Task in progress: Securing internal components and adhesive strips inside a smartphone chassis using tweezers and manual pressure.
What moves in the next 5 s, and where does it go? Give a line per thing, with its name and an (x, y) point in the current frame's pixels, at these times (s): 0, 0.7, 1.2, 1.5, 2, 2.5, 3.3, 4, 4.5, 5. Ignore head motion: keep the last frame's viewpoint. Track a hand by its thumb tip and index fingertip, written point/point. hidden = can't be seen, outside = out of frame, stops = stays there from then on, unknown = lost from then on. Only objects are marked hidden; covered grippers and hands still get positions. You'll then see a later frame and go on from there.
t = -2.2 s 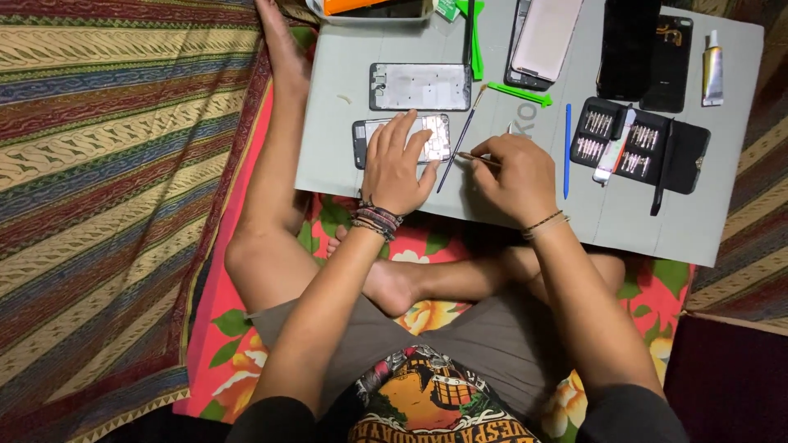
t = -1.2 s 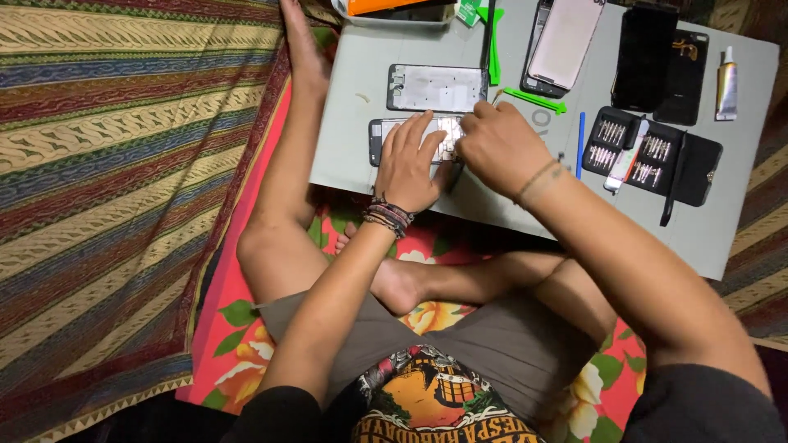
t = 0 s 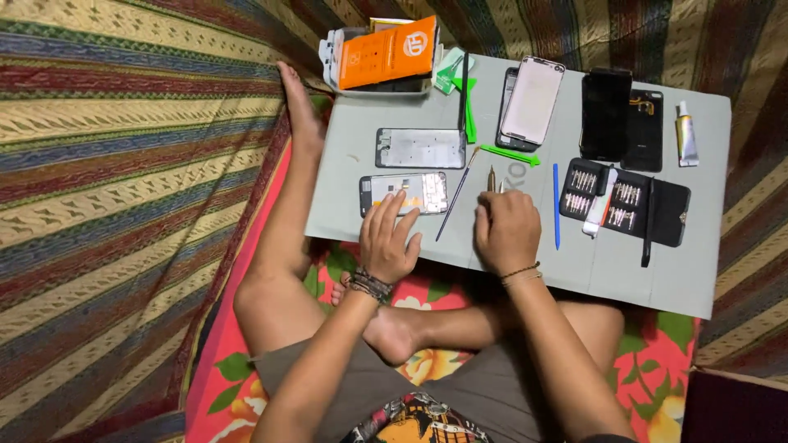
gold precision screwdriver: (492, 187) (456, 196) stops
silver curved tweezers: (502, 188) (497, 211) (492, 225) (523, 188) (492, 151) (481, 157) (480, 155) (487, 156) (469, 167) (475, 170)
left hand: (419, 232)/(419, 208) (422, 234)/(422, 209) (420, 236)/(421, 212) (420, 238)/(421, 213) (436, 192)/(426, 173) (439, 174)/(430, 160) (417, 165)/(415, 152) (411, 166)/(417, 160) (403, 177)/(419, 177) (408, 198)/(412, 194)
right hand: (480, 207)/(482, 197) (514, 209)/(506, 192) (505, 215)/(500, 213) (519, 191)/(517, 184) (482, 146)/(479, 144) (468, 152)/(465, 150) (471, 150)/(468, 150) (471, 154)/(470, 150) (462, 167)/(461, 162) (466, 173)/(466, 166)

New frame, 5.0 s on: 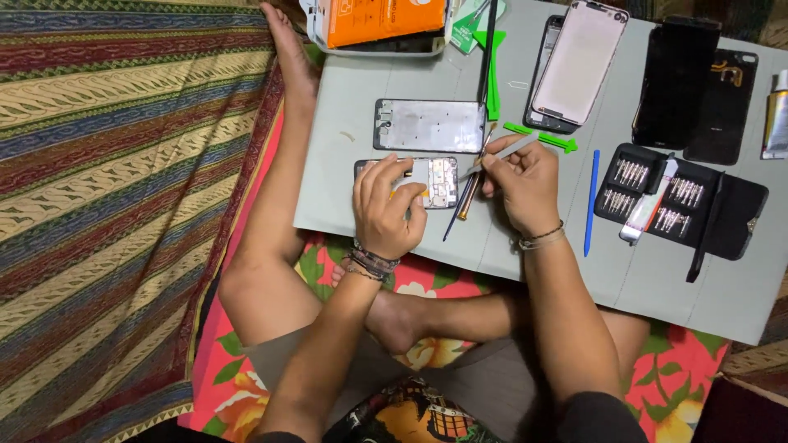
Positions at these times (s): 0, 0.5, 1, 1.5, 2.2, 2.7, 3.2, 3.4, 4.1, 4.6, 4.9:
silver curved tweezers: (502, 153) (497, 176) (496, 177) (497, 176) (497, 177) (535, 186) (523, 202) (522, 205) (528, 208) stops
left hand: (417, 193)/(422, 188) (419, 193)/(422, 193) (425, 198)/(424, 191) (423, 199)/(423, 191) (424, 200)/(424, 194) (412, 274)/(412, 264) (445, 274)/(429, 264) (445, 273)/(430, 258) (378, 233)/(396, 219) (366, 245)/(401, 229) (348, 272)/(394, 247)
right hand: (490, 159)/(491, 150) (489, 180)/(490, 172) (485, 182)/(486, 173) (484, 182)/(485, 174) (484, 183)/(486, 175) (532, 181)/(535, 178) (516, 200)/(519, 192) (516, 204)/(519, 196) (522, 206)/(526, 198) (524, 204)/(529, 196) (532, 205)/(535, 196)

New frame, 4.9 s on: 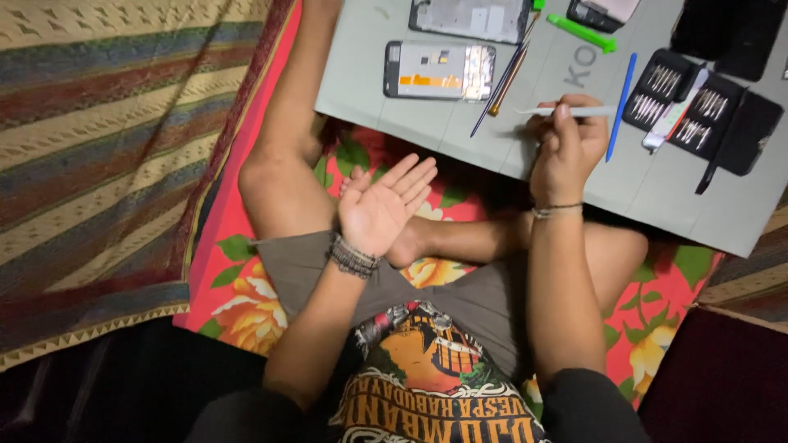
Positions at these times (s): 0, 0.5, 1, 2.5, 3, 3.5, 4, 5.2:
silver curved tweezers: (566, 112) (532, 167) (511, 194) (559, 138) (543, 102) (536, 99) stops
left hand: (365, 171)/(413, 153) (364, 100)/(440, 48) (370, 158)/(423, 42) (407, 123)/(422, 84) (462, 127)/(464, 96) (461, 130)/(469, 98) unknown
right hand: (566, 106)/(568, 101) (505, 166)/(519, 154) (490, 186)/(510, 184) (549, 128)/(555, 127) (531, 101)/(535, 94) (525, 100)/(528, 92) stops

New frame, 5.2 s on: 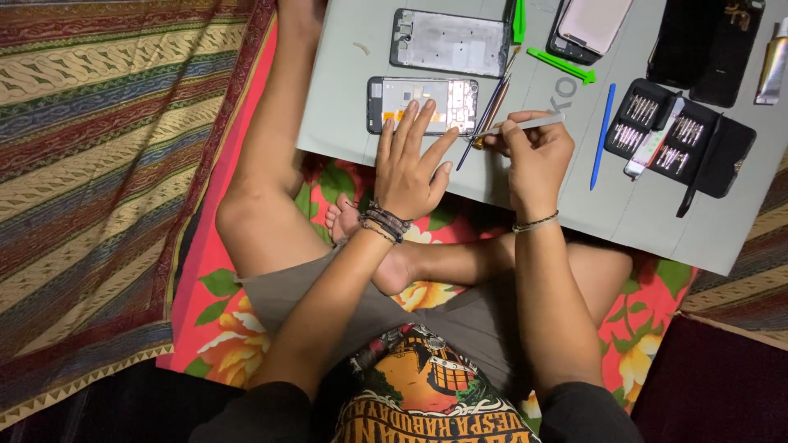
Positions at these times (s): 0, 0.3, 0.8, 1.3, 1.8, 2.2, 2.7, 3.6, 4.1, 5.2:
gold precision screwdriver: (492, 117) (492, 117) (492, 117) (492, 117) (490, 109) (494, 116) (534, 130) (504, 118) (502, 117) (493, 121)
silver curved tweezers: (521, 124) (532, 126) (548, 116) (535, 105) hidden hidden hidden (522, 106) stops
right hand: (512, 126)/(514, 118) (527, 122)/(527, 116) (547, 117)/(548, 110) (492, 150)/(526, 114) (482, 119)/(473, 116) (476, 135)/(483, 126) (524, 122)/(525, 116) (508, 125)/(540, 106) (504, 123)/(535, 105) (501, 129)/(527, 108)

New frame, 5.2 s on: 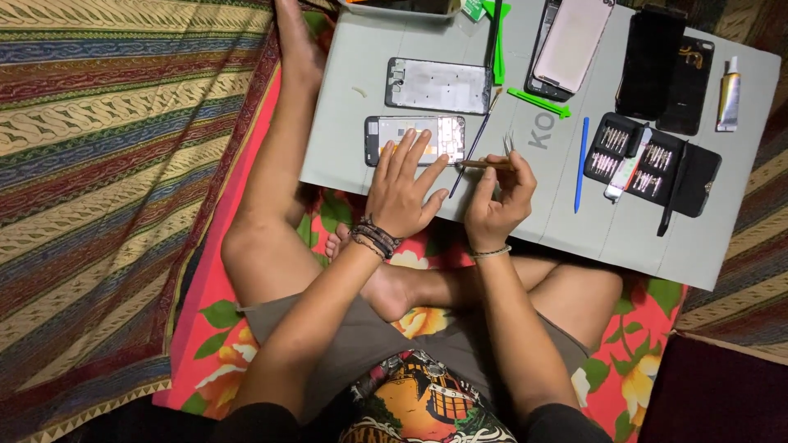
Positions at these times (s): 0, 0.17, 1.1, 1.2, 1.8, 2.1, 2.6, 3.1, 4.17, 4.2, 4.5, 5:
gold precision screwdriver: (484, 164) (482, 165) (463, 158) (460, 159) hidden hidden hidden hidden hidden hidden hidden (497, 167)
left hand: (448, 186)/(447, 154) (449, 187)/(448, 155) (444, 189)/(447, 155) (444, 188)/(447, 154) (441, 188)/(446, 156) (443, 189)/(445, 157) (440, 190)/(437, 169) (438, 191)/(447, 157) (437, 194)/(448, 160) (437, 193)/(448, 160) (441, 194)/(446, 161) (440, 197)/(440, 164)
right hand: (491, 168)/(515, 150) (486, 169)/(506, 152) (480, 149)/(487, 144) (470, 152)/(491, 147) (456, 152)/(481, 144) (460, 152)/(483, 142) (464, 156)/(473, 145) (475, 152)/(480, 152) (472, 157)/(472, 151) (473, 157)/(474, 153) (475, 161)/(480, 160) (496, 167)/(502, 170)

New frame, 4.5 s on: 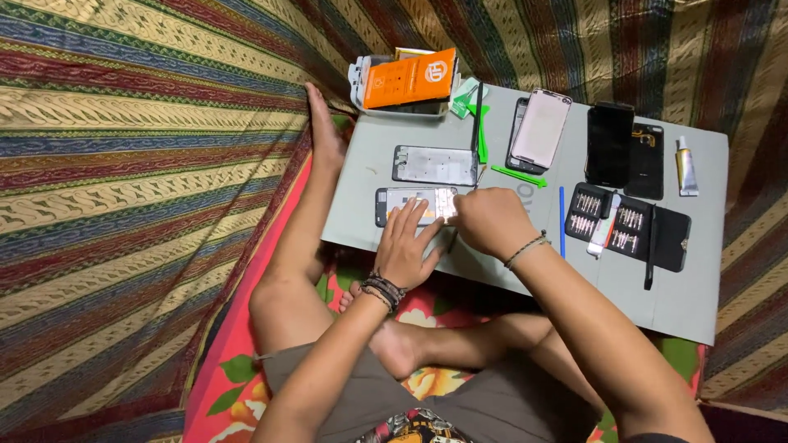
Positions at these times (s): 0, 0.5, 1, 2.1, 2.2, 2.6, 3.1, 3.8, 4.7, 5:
gold precision screwdriver: hidden (480, 216) (497, 202) (467, 211) stops
silver curved tweezers: hidden hidden (504, 200) (503, 209) (494, 212) (508, 186) (494, 170) (469, 175) stops
left hand: (440, 246)/(442, 218) (439, 248)/(437, 220) (425, 266)/(428, 236) (419, 265)/(426, 239) (418, 264)/(425, 238) (422, 267)/(424, 240) (439, 200)/(433, 176) (432, 194)/(426, 181) stops
right hand: (466, 216)/(470, 215) (483, 219)/(489, 221) (492, 220)/(492, 204) (506, 215)/(494, 207) (503, 211)/(490, 194) (505, 183)/(500, 178) (483, 168)/(482, 157) (461, 171)/(457, 165) stops

